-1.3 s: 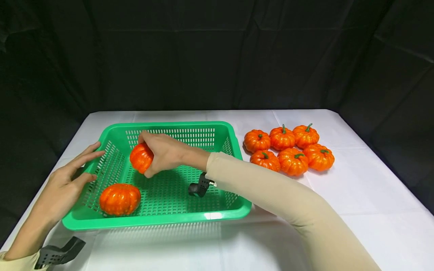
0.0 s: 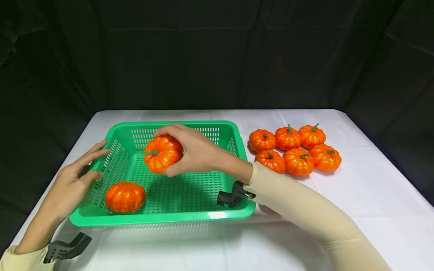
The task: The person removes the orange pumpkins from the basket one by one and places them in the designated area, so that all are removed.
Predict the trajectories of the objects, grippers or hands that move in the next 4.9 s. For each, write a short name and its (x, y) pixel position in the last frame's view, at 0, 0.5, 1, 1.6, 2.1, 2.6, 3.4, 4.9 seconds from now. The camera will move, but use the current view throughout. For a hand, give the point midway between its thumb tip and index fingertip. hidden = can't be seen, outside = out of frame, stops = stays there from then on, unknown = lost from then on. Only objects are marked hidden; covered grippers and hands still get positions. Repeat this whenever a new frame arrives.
orange pumpkin: (163, 154) (186, 148) (218, 144) (265, 139) (283, 150) (301, 163) (311, 185) (309, 188)
right hand: (171, 154) (193, 147) (224, 142) (269, 138) (287, 149) (306, 162) (314, 182) (228, 164)

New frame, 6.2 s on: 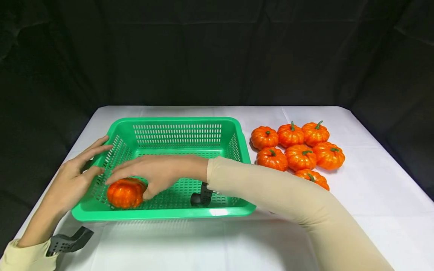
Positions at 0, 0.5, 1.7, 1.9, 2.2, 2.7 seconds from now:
orange pumpkin: (127, 193) (134, 191) (147, 176) (146, 174) (151, 171) (162, 162)
right hand: (139, 188) (146, 190) (157, 175) (158, 175) (161, 172) (170, 162)

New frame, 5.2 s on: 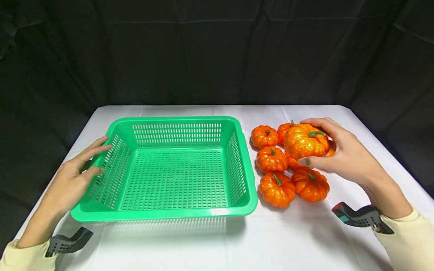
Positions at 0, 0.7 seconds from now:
orange pumpkin: (307, 142) (330, 154)
right hand: (305, 141) (327, 151)

